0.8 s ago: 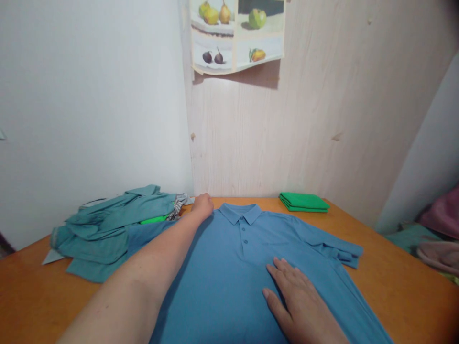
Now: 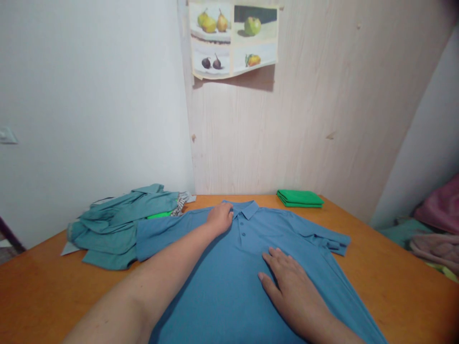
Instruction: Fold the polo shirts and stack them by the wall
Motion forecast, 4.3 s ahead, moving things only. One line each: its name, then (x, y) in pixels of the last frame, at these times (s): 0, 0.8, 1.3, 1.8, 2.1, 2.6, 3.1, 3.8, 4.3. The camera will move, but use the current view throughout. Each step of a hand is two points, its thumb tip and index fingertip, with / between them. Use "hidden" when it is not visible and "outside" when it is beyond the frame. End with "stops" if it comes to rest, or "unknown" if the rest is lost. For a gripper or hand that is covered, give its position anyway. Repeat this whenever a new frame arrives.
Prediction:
blue polo shirt: (246, 278) (246, 277) (248, 277) (247, 273) (246, 272) (248, 272) (246, 267) stops
left hand: (232, 214)/(233, 209) (239, 212)/(237, 208) (254, 229)/(248, 223) (255, 230)/(249, 222) stops
right hand: (262, 276)/(264, 257) (261, 275)/(262, 256) (263, 277)/(262, 256) (337, 232)/(343, 247) (331, 234)/(337, 242) (341, 234)/(338, 233) (286, 214)/(285, 211) (266, 212)/(267, 210) (261, 204)/(262, 208)

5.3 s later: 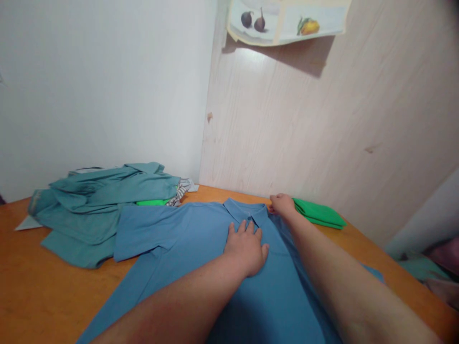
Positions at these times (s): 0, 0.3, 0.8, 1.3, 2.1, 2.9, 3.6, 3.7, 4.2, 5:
left hand: (270, 246)/(262, 233) (270, 245)/(262, 233) (269, 245)/(262, 232) (269, 245)/(262, 232) (269, 245)/(261, 232) (266, 243)/(258, 230) (261, 240)/(251, 231) (261, 239)/(251, 230) (250, 255)/(236, 235) (213, 238)/(209, 227)
right hand: (271, 199)/(270, 205) (276, 210)/(274, 214) (280, 216)/(279, 217) (288, 227)/(295, 221) (272, 226)/(277, 219) (266, 230)/(270, 222) unknown

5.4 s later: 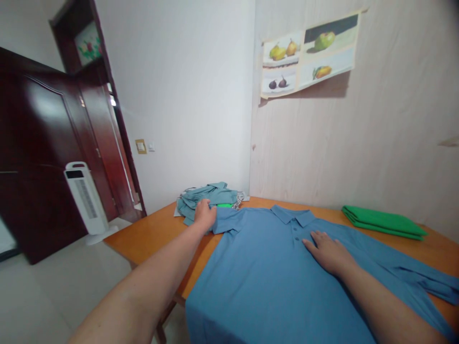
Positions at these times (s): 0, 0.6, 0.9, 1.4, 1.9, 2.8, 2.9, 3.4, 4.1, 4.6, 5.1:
left hand: (214, 208)/(212, 203) (218, 214)/(215, 212) (216, 204)/(215, 206) (229, 195)/(227, 194) (256, 200)/(253, 202) (227, 237)/(229, 240) (230, 234)/(230, 237) (238, 235)/(237, 239) (250, 222)/(252, 225) (253, 214)/(251, 215) (268, 221)/(262, 214)

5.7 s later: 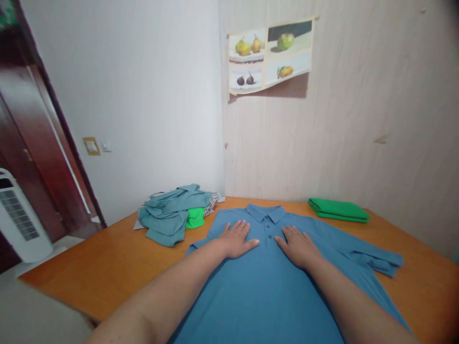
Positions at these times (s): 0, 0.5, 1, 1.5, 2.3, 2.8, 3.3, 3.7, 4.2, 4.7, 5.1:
left hand: (257, 240)/(251, 226) (236, 226)/(232, 218) (247, 236)/(237, 222) (265, 253)/(251, 235) (264, 251)/(250, 234) unknown
right hand: (276, 238)/(283, 230) (277, 239)/(284, 230) (277, 238)/(283, 229) (276, 236)/(283, 228) (310, 221)/(312, 225) unknown

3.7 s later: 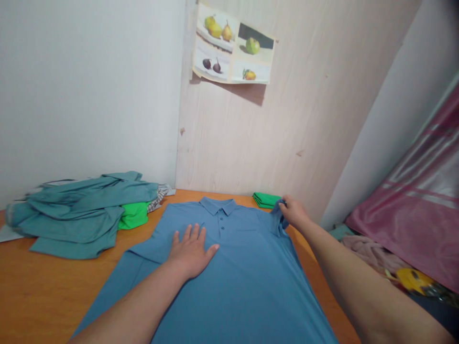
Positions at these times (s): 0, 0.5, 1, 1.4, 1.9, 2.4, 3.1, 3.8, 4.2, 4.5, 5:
right hand: (280, 205)/(279, 204) (270, 212)/(271, 217) (281, 246)/(278, 243) (274, 234)/(275, 238) (260, 238)/(264, 237) (271, 221)/(273, 229) (237, 225)/(243, 226) (239, 224)/(242, 225) (246, 208)/(245, 213) (255, 204)/(253, 208) (275, 234)/(281, 241)

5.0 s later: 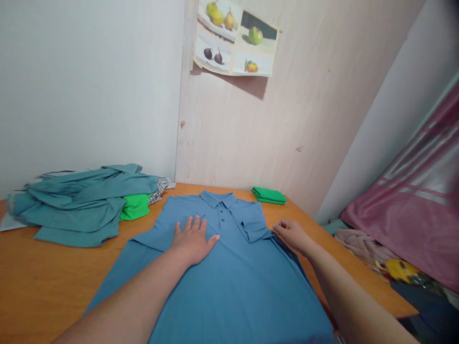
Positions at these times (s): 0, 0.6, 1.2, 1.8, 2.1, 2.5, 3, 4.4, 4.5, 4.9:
blue polo shirt: (218, 263) (220, 262) (224, 254) (226, 255) (227, 255) (228, 252) (228, 251) (215, 242) stops
left hand: (219, 234)/(205, 220) (235, 222)/(229, 217) (267, 217)/(263, 215) (271, 226)/(262, 215) unknown
right hand: (273, 226)/(279, 232) (277, 243)/(278, 239) (285, 245)/(280, 246) (291, 248)/(287, 248) (280, 244)/(277, 249) (284, 235)/(283, 242) (284, 236)/(285, 245) (236, 221)/(240, 212) (236, 219)/(240, 210) (235, 217)/(240, 208)

